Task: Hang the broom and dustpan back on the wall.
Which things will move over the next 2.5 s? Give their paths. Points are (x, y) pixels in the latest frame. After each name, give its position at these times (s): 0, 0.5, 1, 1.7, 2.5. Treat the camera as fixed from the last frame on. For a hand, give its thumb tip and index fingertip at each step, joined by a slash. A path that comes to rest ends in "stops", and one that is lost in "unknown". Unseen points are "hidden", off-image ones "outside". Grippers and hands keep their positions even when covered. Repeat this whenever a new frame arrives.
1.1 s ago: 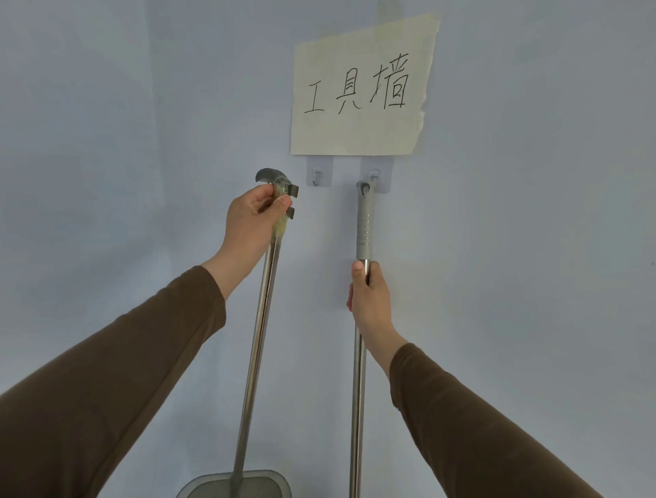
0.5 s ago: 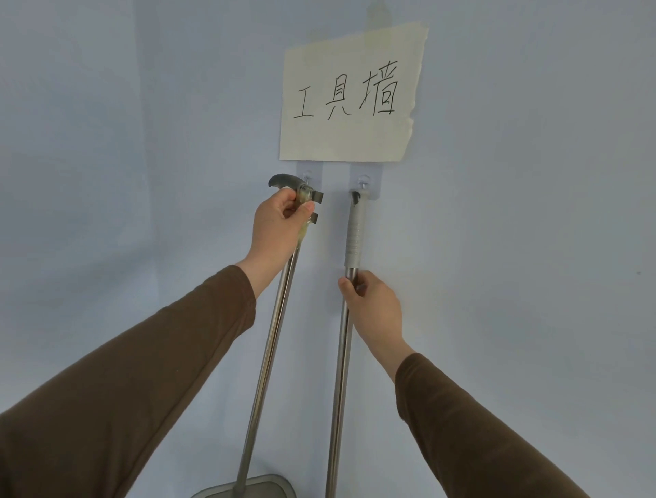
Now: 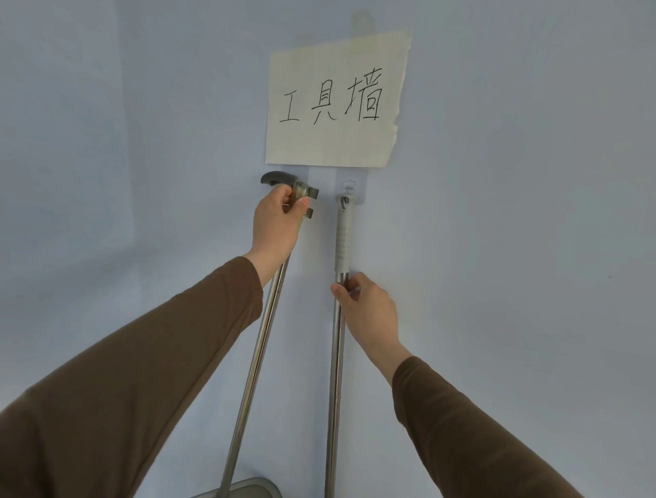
long-handled gray dustpan: (263, 337) (268, 343) (271, 345) (273, 349) (274, 352)
left hand: (305, 197)/(301, 202) (313, 208)/(304, 210) (317, 211)/(306, 211) (319, 217)/(307, 204) (320, 225)/(305, 211)
right hand: (339, 281)/(347, 288) (336, 281)/(346, 292) (334, 282)/(343, 294) (335, 288)/(343, 288) (336, 294)/(346, 294)

